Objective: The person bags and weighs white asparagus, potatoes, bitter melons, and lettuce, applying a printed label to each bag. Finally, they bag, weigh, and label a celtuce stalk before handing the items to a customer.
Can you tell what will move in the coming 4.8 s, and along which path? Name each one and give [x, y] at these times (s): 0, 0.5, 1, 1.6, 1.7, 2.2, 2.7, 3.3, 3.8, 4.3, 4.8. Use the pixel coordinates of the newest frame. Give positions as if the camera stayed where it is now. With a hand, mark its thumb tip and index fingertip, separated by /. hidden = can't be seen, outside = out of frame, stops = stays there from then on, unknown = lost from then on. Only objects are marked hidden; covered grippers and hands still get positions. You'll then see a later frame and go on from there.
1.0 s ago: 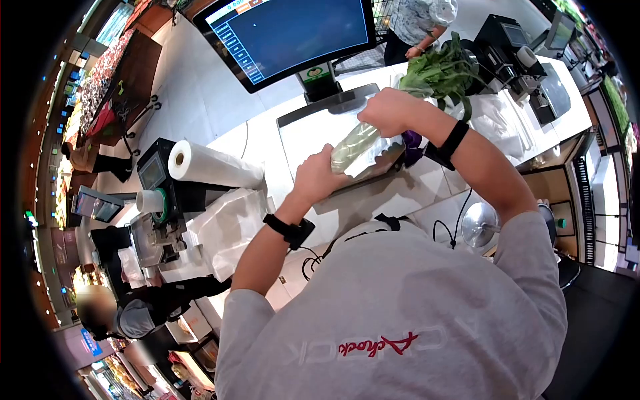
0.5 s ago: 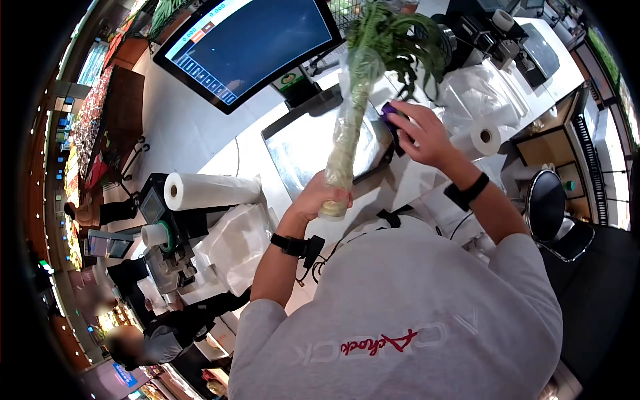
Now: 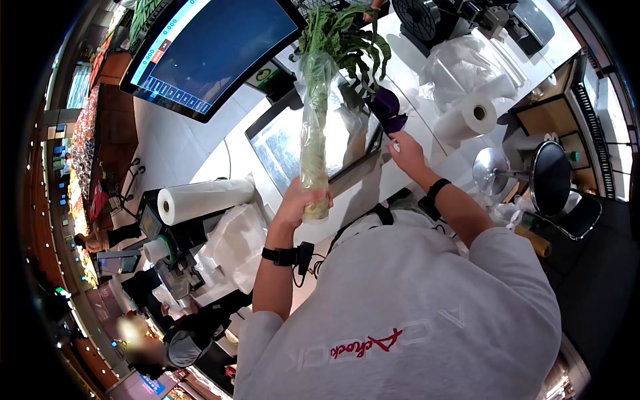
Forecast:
bagged celtuce stalk: [316, 112] [321, 108] [347, 85] [373, 78] [378, 77] [389, 71] [382, 62] [420, 8] outside outside outside
white printed price label: [396, 146] [392, 142] [358, 123] [381, 119] [383, 119] [387, 120] [380, 118] [387, 46] outside hidden hidden
left hand: [323, 194]/[327, 178] [329, 192]/[333, 179] [354, 181]/[355, 168] [384, 181]/[380, 164] [387, 182]/[383, 163] [390, 191]/[395, 165] [378, 188]/[397, 163] [300, 145]/[312, 135] [291, 229]/[300, 219] [290, 224]/[298, 215] [291, 215]/[305, 214]
right hand: [389, 145]/[392, 138] [394, 144]/[395, 143] [363, 115]/[369, 120] [387, 109]/[393, 113] [388, 109]/[393, 114] [392, 108]/[396, 112] [363, 82]/[344, 81] [383, 21]/[382, 23] outside outside [338, 56]/[337, 59]

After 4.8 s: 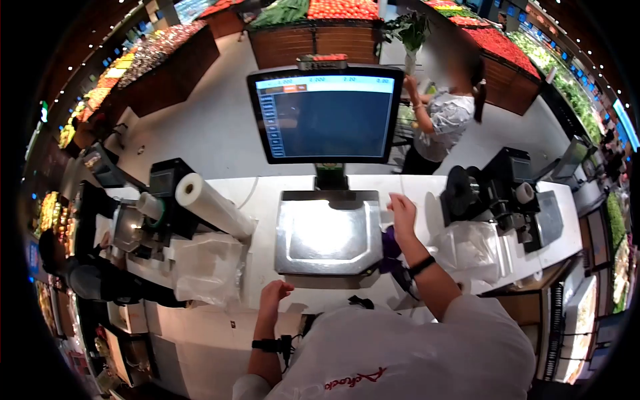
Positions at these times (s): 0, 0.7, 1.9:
left hand: [278, 280]/[288, 286] [288, 293]/[295, 294] [250, 342]/[255, 344]
right hand: [392, 197]/[389, 197] [387, 281]/[393, 290] [386, 375]/[387, 370]

